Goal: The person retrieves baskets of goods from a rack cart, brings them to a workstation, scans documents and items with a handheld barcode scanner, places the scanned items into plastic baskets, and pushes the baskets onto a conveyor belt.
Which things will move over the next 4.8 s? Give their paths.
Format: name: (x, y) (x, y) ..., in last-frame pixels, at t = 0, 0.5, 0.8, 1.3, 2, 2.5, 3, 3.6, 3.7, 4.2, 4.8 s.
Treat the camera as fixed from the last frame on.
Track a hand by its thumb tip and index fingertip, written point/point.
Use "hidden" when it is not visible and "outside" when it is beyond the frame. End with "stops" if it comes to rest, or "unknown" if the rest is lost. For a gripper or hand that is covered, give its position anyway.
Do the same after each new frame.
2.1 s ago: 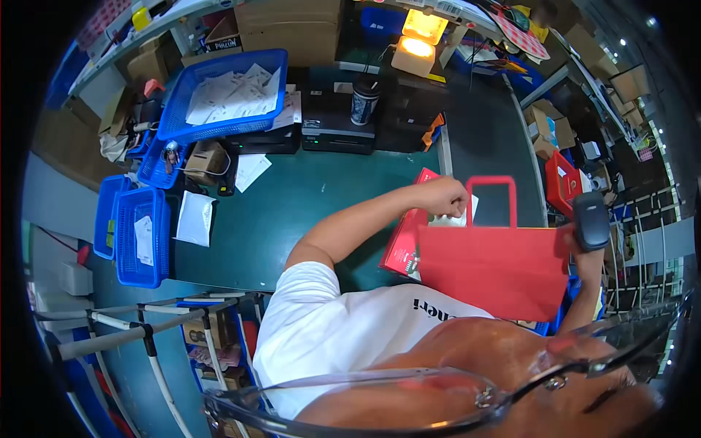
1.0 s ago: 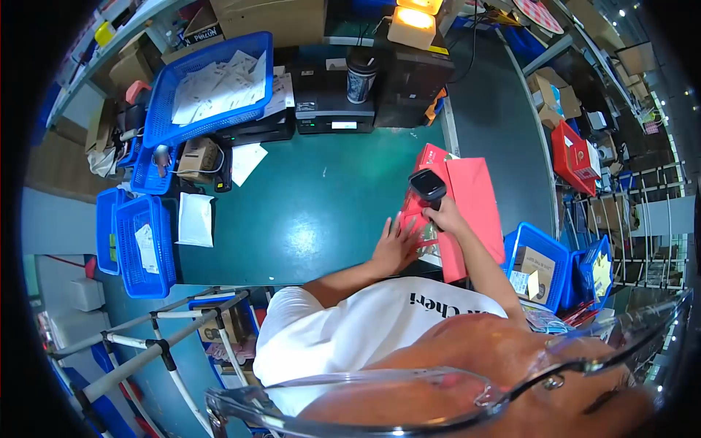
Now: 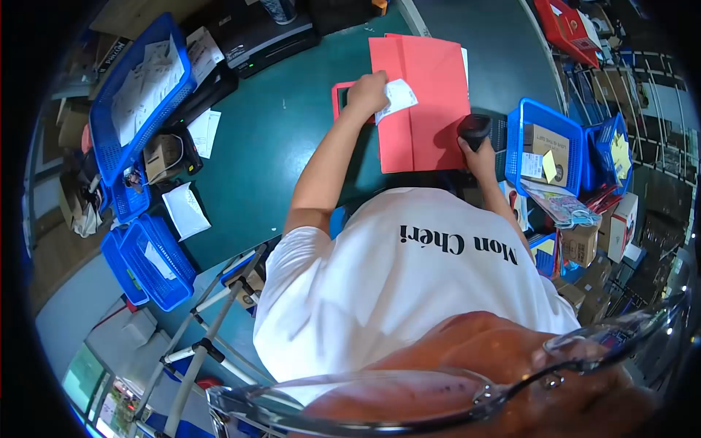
black handheld barcode scanner: (474, 129) (467, 134) (465, 135) (493, 137) (500, 162) (499, 154) (381, 233) (307, 276) (305, 271) (291, 255) (313, 259)
red paper gift bag: (422, 104) (434, 107) (440, 104) (484, 70) (531, 21) (507, 7) stops
red and white product box: (464, 71) (464, 71) (464, 71) (495, 111) (525, 54) (505, 41) stops
white shipping label: (396, 97) (405, 88) (420, 97) (461, 62) (519, 13) (499, 1) stops
large blue plastic basket: hidden hidden hidden hidden hidden hidden (271, 296) (271, 296) (271, 296) (263, 292) (306, 290)
MarTube cardboard box: hidden hidden hidden hidden hidden hidden (253, 281) (253, 281) (253, 281) (250, 281) (287, 283)
pink bunny gift bag: hidden hidden hidden hidden hidden hidden (272, 294) (272, 294) (272, 294) (272, 296) (307, 307)
left hand: (387, 97)/(387, 77) (399, 86)/(393, 61) (400, 82)/(382, 58) (426, 103)/(417, 94) (496, 42)/(474, 46) (381, 159)/(384, 160) (391, 347)/(389, 343) (325, 314)/(324, 307) (309, 299)/(309, 293) (293, 298)/(292, 298) (340, 309)/(332, 308)
right hand: (460, 139)/(473, 134) (455, 146)/(468, 143) (457, 148)/(467, 142) (479, 144)/(486, 139) (493, 169)/(499, 160) (482, 172)/(484, 166) (398, 243)/(393, 231) (318, 279)/(316, 272) (315, 274)/(315, 268) (298, 263)/(298, 259) (325, 267)/(321, 266)

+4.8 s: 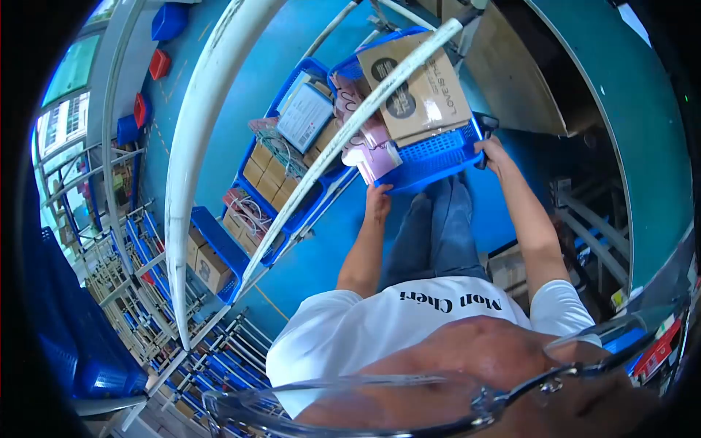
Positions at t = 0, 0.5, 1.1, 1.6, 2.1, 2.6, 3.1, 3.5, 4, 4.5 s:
black handheld barcode scanner: (485, 127) (550, 340) (618, 348) (632, 325) hidden hidden hidden hidden hidden hidden
large blue plastic basket: (414, 120) (557, 238) (656, 259) (659, 251) (667, 239) stops
MarTube cardboard box: (414, 88) (576, 256) (634, 295) (663, 262) (679, 265) stops
pink bunny gift bag: (365, 129) (511, 176) (630, 194) (654, 177) (698, 212) stops
white printed order slip: hidden hidden (689, 294) hidden hidden hidden (676, 134) (647, 109) stops
left hand: (390, 185)/(383, 172) (451, 235)/(469, 220) (680, 301)/(688, 279) unknown
right hand: (475, 149)/(473, 141) (532, 342)/(551, 321) (607, 352)/(617, 335) (631, 315)/(631, 314) unknown

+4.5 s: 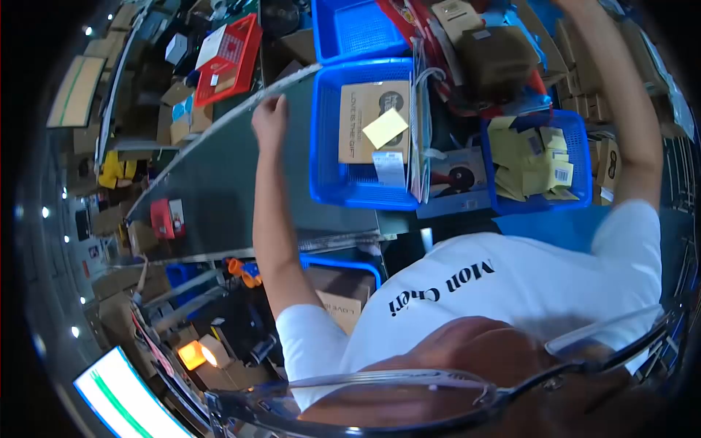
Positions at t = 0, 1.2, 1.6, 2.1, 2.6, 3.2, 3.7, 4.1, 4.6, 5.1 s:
black handheld barcode scanner: hidden (628, 35) (356, 20) (280, 187) (290, 224) (299, 248) (310, 260) (316, 249) (316, 245) (311, 257)
large blue plastic basket: (340, 287) (340, 287) (340, 287) (340, 287) (331, 294) (335, 313) (338, 351) (337, 400) (346, 369) (346, 386)
MarTube cardboard box: (337, 310) (337, 310) (337, 310) (337, 310) (326, 295) (335, 312) (339, 352) (341, 408) (352, 384) (350, 401)
cardboard box with Chinese lettering: hidden hidden hidden hidden hidden hidden hidden (341, 396) (351, 368) (350, 400)
pink bunny gift bag: (324, 347) (324, 347) (324, 347) (324, 347) (325, 337) (342, 342) (344, 377) (339, 417) (352, 406) (337, 416)
white printed order slip: (355, 355) (355, 355) (355, 355) (355, 355) (355, 355) (349, 350) (362, 387) (353, 437) (350, 331) (342, 339)
small blue plastic basket: (359, 26) (343, 28) (323, 80) (289, 190) (303, 231) (314, 258) (321, 279) (320, 279) (321, 278) (313, 294)
left hand: (283, 99)/(282, 101) (281, 42)/(276, 46) (259, 202)/(256, 195) (350, 269)/(337, 259) (362, 343)/(356, 341) (357, 355)/(358, 354) (373, 381)/(368, 378) (361, 433)/(358, 434) (355, 335)/(350, 340) (352, 358)/(338, 368)
right hand: outside (613, 52)/(610, 41) (348, 67)/(339, 20) (312, 213)/(294, 188) (316, 237)/(293, 224) (326, 258)/(309, 247) (334, 271)/(319, 260) (333, 261)/(322, 251) (331, 241)/(325, 235) (325, 260)/(315, 250)

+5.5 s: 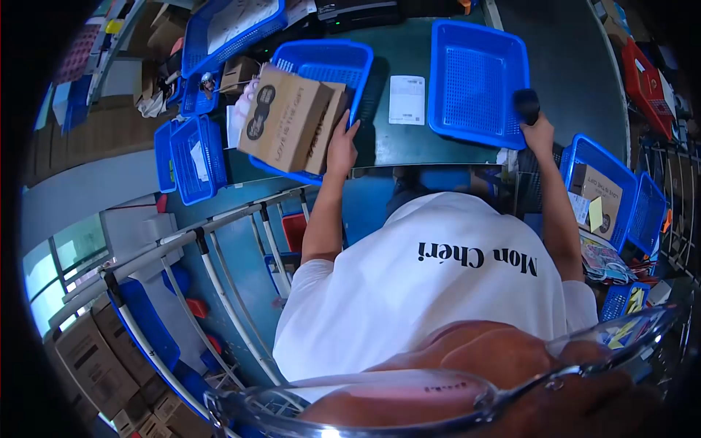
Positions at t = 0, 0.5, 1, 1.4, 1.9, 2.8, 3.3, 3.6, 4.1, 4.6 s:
black handheld barcode scanner: (527, 106) (542, 108) (492, 108) (396, 75) (341, 51) (310, 115) (509, 90) (590, 169) (591, 171) (568, 147)
MarTube cardboard box: (283, 117) (280, 125) (280, 125) (280, 125) (280, 125) (287, 124) (395, 43) (473, 35) (475, 46) (467, 51)
cardboard box with Chinese lettering: (324, 129) (305, 132) stops
pink bunny gift bag: (248, 104) (249, 120) stops
white printed order slip: (407, 100) (406, 97) (387, 65) (323, 34) (294, 26) hidden hidden hidden hidden hidden
left hand: (348, 139)/(358, 121) (409, 104)/(387, 92) (383, 78)/(381, 77) (323, 49)/(334, 44) (294, 43)/(302, 40) (252, 145)/(250, 157) (349, 71)/(370, 70) (448, 59)/(468, 62) (451, 71)/(469, 73) (440, 72)/(454, 78)
right hand: (523, 121)/(532, 111) (533, 122)/(543, 116) (489, 115)/(485, 125) (406, 76)/(404, 102) (348, 48)/(354, 81) (308, 140)/(311, 138) (483, 105)/(478, 102) (567, 173)/(558, 175) (576, 176)/(566, 175) (556, 150)/(547, 156)

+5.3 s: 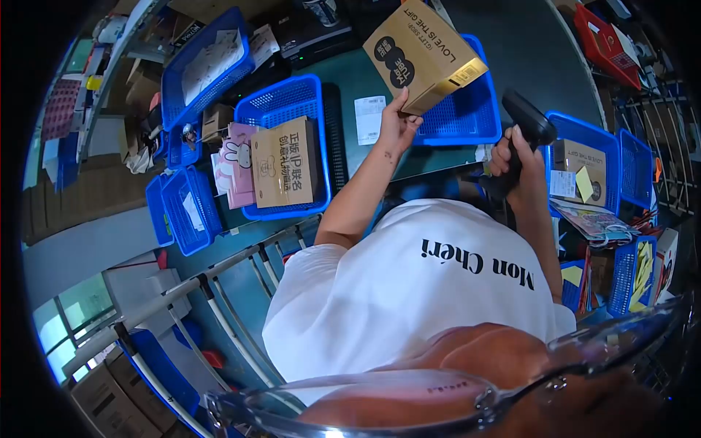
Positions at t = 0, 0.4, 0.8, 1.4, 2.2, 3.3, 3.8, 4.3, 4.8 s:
black handheld barcode scanner: (527, 120) (526, 120) (493, 111) (370, 115) (516, 121) outside outside outside (584, 293)
MarTube cardboard box: (422, 55) (424, 55) (439, 98) stops
pink bunny gift bag: (238, 163) (238, 163) (238, 163) (215, 126) (400, 31) (441, 83) (440, 81) (441, 85) (458, 88)
left hand: (403, 89)/(414, 92) (407, 89)/(416, 93) (274, 121)/(272, 121) (205, 154)/(202, 158) (369, 53)/(364, 51) (425, 116)/(442, 92) (430, 113)/(430, 84) (439, 99)/(436, 85) (448, 134)/(443, 132)
right hand: (515, 130)/(512, 141) (513, 129)/(511, 138) (478, 117)/(477, 117) (379, 136)/(368, 108) (539, 145)/(536, 119) unknown

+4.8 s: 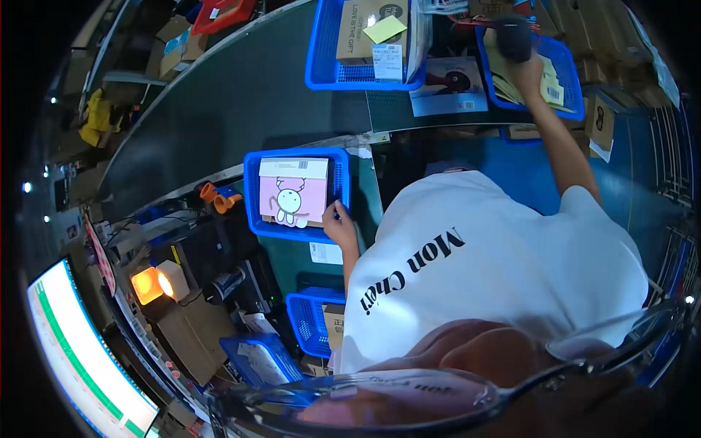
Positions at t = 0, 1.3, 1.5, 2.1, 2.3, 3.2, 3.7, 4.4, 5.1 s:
black handheld barcode scanner: (513, 38) (296, 138) (314, 131) (297, 139) (285, 147) (274, 70) (265, 133) (297, 319) (297, 334)
MarTube cardboard box: (326, 197) (303, 222) (314, 212) (314, 203) (314, 212) hidden hidden hidden hidden
pink bunny gift bag: (292, 192) (284, 212) (290, 200) (283, 207) (277, 218) (248, 129) (218, 167) stops
white printed order slip: (326, 253) (326, 253) (326, 253) (326, 253) (326, 253) (326, 253) (322, 255) (290, 327) (269, 379)
small blue plastic basket: (296, 194) (297, 207) (303, 195) (291, 198) (285, 211) (262, 126) (237, 127) stops
yellow barcode card: hidden (273, 219) (279, 205) (277, 205) (270, 217) (235, 122) (224, 169) (215, 260) (215, 260)
white shipping label: hidden hidden hidden (301, 318) (303, 315) (321, 250) (317, 259) (312, 272) (312, 272)
left hand: (337, 203)/(337, 203) (303, 297)/(299, 296) (295, 292)/(288, 293) (297, 328)/(299, 332) (297, 321)/(300, 323) (307, 254)/(305, 269) (333, 262)/(334, 268) (303, 326)/(311, 321) (287, 378)/(296, 372)
right hand: (503, 54)/(511, 40) (304, 163)/(308, 154) (323, 155)/(327, 136) (323, 153)/(310, 137) (313, 166)/(297, 151) (285, 94)/(280, 87) (271, 150)/(275, 147) (294, 319)/(316, 312) (313, 339)/(317, 331)

